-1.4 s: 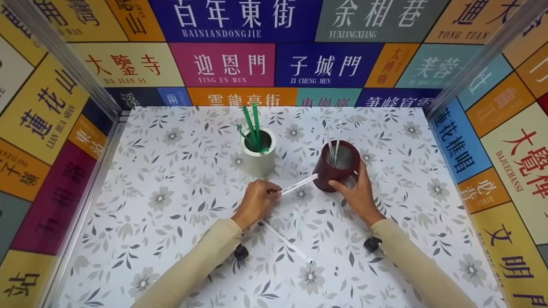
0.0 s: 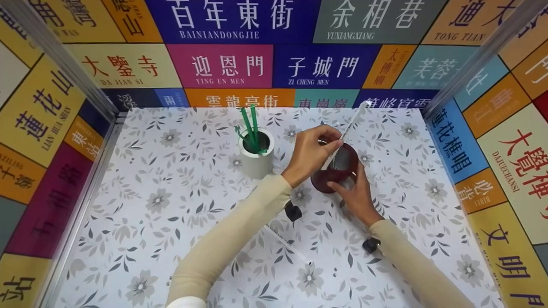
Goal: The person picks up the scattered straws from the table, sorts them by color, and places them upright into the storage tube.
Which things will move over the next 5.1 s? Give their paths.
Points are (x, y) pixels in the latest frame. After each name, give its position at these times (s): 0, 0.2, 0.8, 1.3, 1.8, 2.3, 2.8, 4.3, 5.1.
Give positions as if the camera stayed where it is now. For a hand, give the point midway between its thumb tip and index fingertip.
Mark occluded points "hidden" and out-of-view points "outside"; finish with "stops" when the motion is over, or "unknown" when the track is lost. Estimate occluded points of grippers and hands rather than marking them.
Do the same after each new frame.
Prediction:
white wrapped straw: (345, 135) (348, 134) (344, 156) (348, 151) stops
white wrapped straw: (287, 244) (287, 244) (287, 244) (287, 244) (287, 244) (287, 244) (287, 244) (314, 189) (344, 138)
left hand: (346, 136) (352, 133) (351, 148) (324, 166) (299, 199) (285, 223) (274, 227) (297, 191) (343, 145)

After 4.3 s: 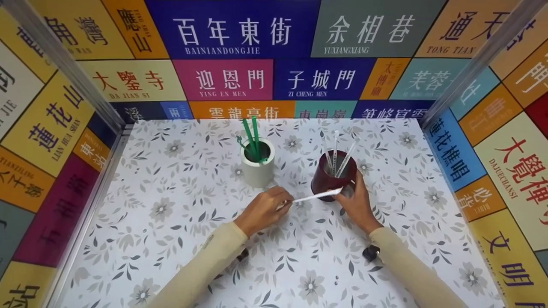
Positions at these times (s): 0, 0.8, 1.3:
white wrapped straw: (313, 197) (341, 146) (346, 152)
left hand: (297, 199) (341, 153) (347, 157)

